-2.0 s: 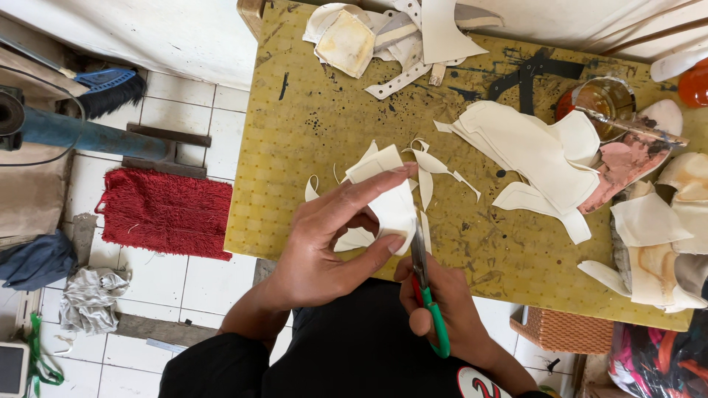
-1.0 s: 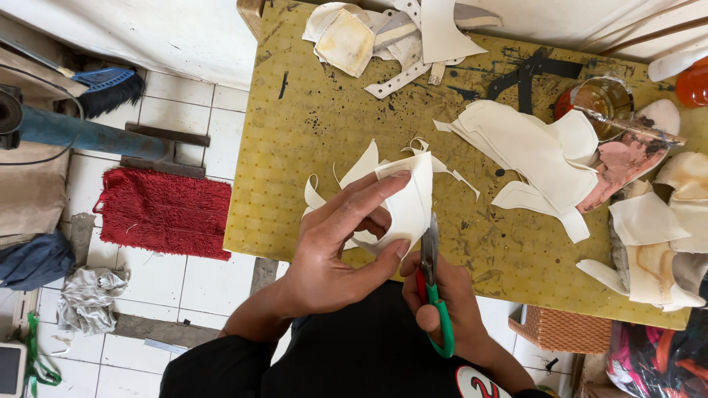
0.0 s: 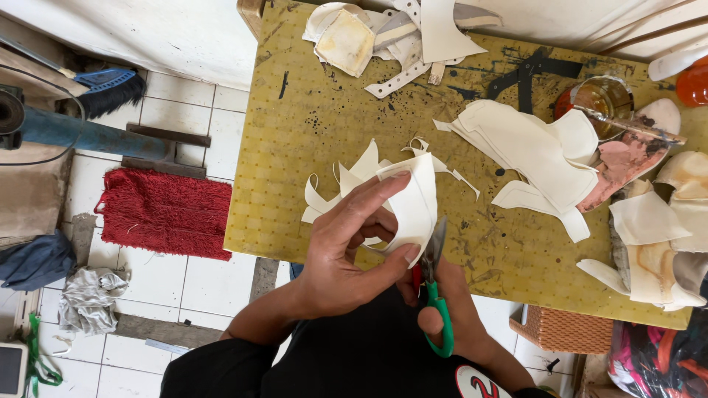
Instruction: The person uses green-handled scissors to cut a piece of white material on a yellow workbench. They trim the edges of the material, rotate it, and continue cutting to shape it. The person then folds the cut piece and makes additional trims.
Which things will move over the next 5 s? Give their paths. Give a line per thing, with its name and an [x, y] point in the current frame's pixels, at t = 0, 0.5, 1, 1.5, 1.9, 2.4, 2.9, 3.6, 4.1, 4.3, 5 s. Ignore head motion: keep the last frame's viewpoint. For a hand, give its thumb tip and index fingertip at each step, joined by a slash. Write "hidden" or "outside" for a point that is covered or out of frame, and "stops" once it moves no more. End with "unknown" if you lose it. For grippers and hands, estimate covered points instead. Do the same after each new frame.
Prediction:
green-handled scissors: [430, 282] [434, 282] [430, 282] [428, 283] [432, 281] [433, 278] [440, 276] [442, 276] [445, 269] [451, 249] [472, 215]
small white material piece: [412, 205] [417, 209] [412, 208] [410, 209] [416, 218] [416, 221] [422, 229] [422, 235] [415, 240] [390, 233] [379, 248]
left hand: [416, 252]/[403, 185] [418, 254]/[412, 189] [408, 252]/[406, 191] [396, 251]/[407, 192] [403, 261]/[419, 200] [399, 260]/[418, 199] [407, 264]/[435, 208] [410, 267]/[437, 213] [405, 271]/[439, 217] [394, 269]/[405, 212] [367, 301]/[380, 244]
right hand: [433, 322]/[406, 293] [436, 322]/[410, 292] [432, 319]/[403, 285] [426, 318]/[407, 288] [430, 320]/[411, 288] [430, 315]/[410, 286] [437, 310]/[425, 296] [439, 310]/[432, 302] [445, 306]/[420, 281] [426, 267]/[431, 249] [473, 239]/[490, 204]

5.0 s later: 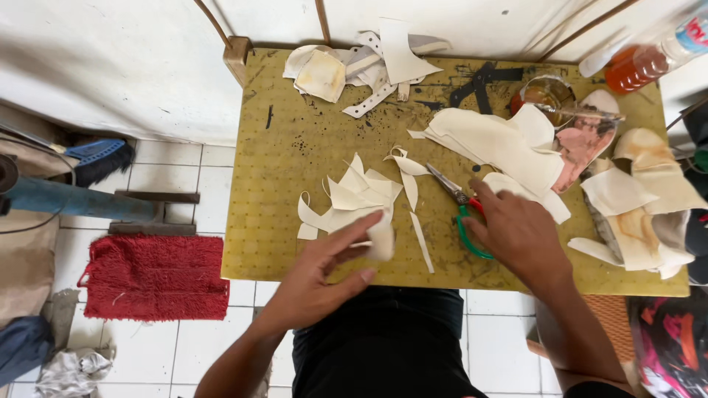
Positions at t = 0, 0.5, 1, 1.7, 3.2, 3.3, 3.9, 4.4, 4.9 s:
green-handled scissors: [462, 203] [471, 224] [462, 208] [501, 151] [442, 173] [432, 184] [435, 192] stops
small white material piece: [379, 234] [499, 184] [496, 141] stops
large white material piece: [345, 221] [345, 221] [358, 235] [411, 151] [355, 121] [345, 114] [367, 143] stops
left hand: [375, 278]/[379, 219] [408, 220]/[419, 167] [382, 210]/[395, 193] [388, 156]/[396, 144] [336, 116]/[360, 102] [323, 109]/[360, 96] [347, 141]/[377, 125] [340, 138]/[372, 123] [347, 146]/[371, 128]
right hand: [467, 226]/[477, 191] [486, 183]/[484, 171] [466, 236]/[483, 206] [489, 188]/[489, 157] [434, 202]/[430, 181] [433, 205]/[410, 200] [439, 210]/[411, 202] [433, 218]/[415, 210] [434, 218]/[414, 207]

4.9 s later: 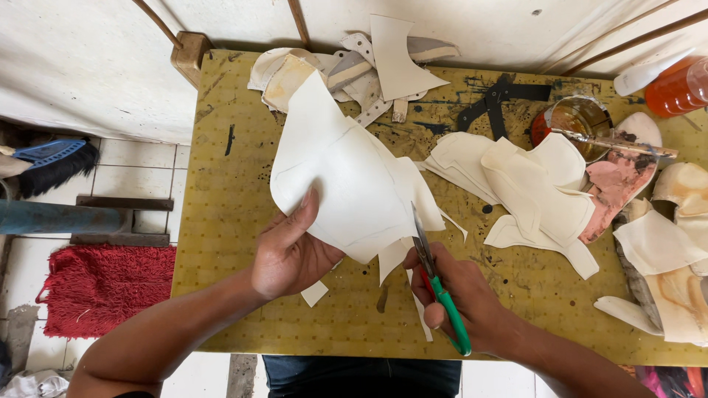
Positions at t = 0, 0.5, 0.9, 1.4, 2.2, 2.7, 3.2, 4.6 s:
large white material piece: [343, 177] [345, 178] [354, 185] [361, 216] [366, 227] [371, 234] [374, 242] [373, 232]
left hand: [317, 201]/[351, 171] [322, 211]/[354, 178] [329, 219]/[357, 188] [375, 258]/[380, 220] [383, 263]/[389, 192] [385, 274]/[405, 196] [382, 284]/[411, 206] [375, 274]/[392, 213]
right hand: [436, 319]/[407, 275] [437, 317]/[410, 274] [436, 314]/[418, 274] [435, 320]/[414, 279] [438, 318]/[418, 282] [439, 319]/[428, 291] [445, 323]/[431, 288] [448, 314]/[422, 280]

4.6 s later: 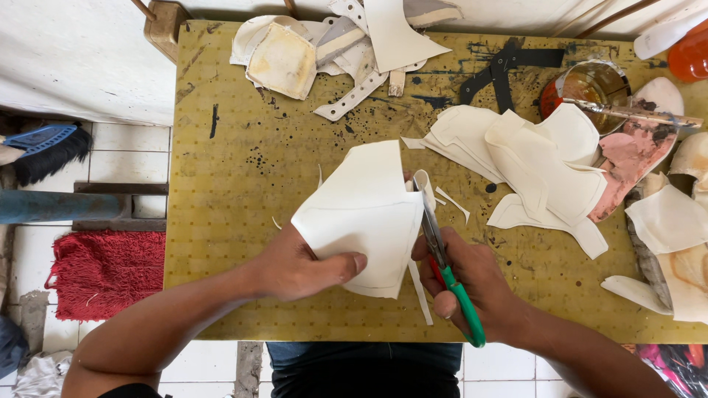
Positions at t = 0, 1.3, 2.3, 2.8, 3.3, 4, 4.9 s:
green-handled scissors: [445, 268] [440, 270] [428, 263] [423, 269] [423, 272] stops
large white material piece: [365, 219] [340, 197] [343, 199] [332, 185] [333, 192] [332, 195] [341, 210]
left hand: [367, 265]/[385, 198] [309, 241]/[315, 217] [333, 196]/[374, 215] [346, 268]/[350, 199] [367, 236]/[381, 211] [368, 239]/[383, 224] [378, 260]/[398, 235]
right hand: [445, 308]/[419, 268] [440, 311]/[417, 274] [429, 299]/[405, 270] [417, 307]/[405, 270] [420, 310]/[402, 274] [422, 314]/[405, 278] [425, 312]/[407, 272]

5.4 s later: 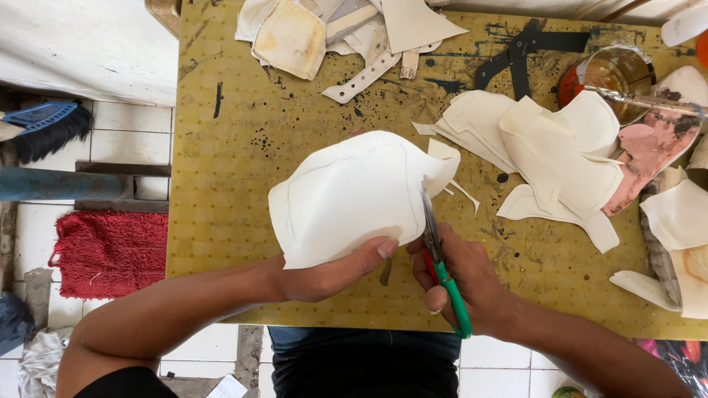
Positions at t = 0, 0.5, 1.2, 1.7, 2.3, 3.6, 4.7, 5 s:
green-handled scissors: [438, 261] [440, 259] [444, 259] [447, 258] [453, 258] [455, 256] [445, 255] [445, 254]
large white material piece: [352, 198] [356, 203] [364, 212] [367, 219] [370, 225] [348, 196] [344, 175] [344, 176]
left hand: [391, 252]/[407, 233] [398, 257]/[390, 262] [403, 267]/[406, 202] [403, 273]/[388, 176] [402, 279]/[387, 176] [364, 227]/[374, 194] [373, 210]/[365, 190] [372, 209]/[365, 191]
right hand: [437, 301]/[417, 261] [436, 301]/[425, 267] [439, 301]/[419, 255] [442, 302]/[418, 248] [452, 298]/[423, 242] [455, 295]/[429, 256] [448, 295]/[417, 255] [445, 293]/[419, 256]

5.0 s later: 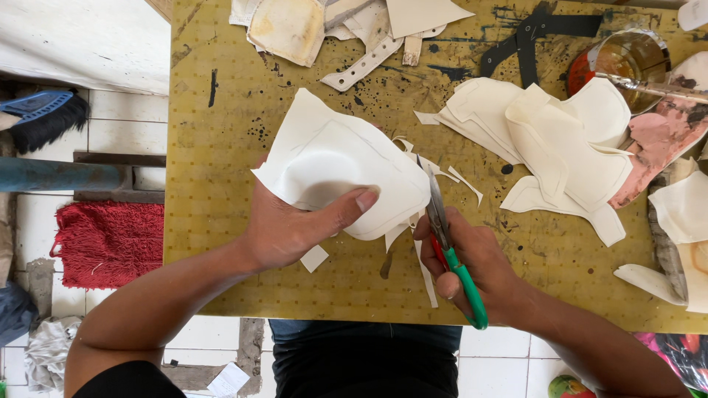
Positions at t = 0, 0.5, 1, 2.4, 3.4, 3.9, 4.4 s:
green-handled scissors: [448, 248] [447, 251] [443, 252] [434, 248] stops
large white material piece: [343, 166] [334, 154] [325, 134] [316, 138] [344, 168] [351, 175] [355, 179]
left hand: [372, 200]/[364, 182] [355, 176]/[346, 162] [341, 154]/[329, 144] [352, 162]/[332, 157] [378, 195]/[361, 185] [383, 204]/[371, 183] [387, 208]/[375, 184]
right hand: [448, 288]/[420, 249] [446, 291]/[418, 251] [439, 292]/[417, 254] [427, 286]/[414, 251] stops

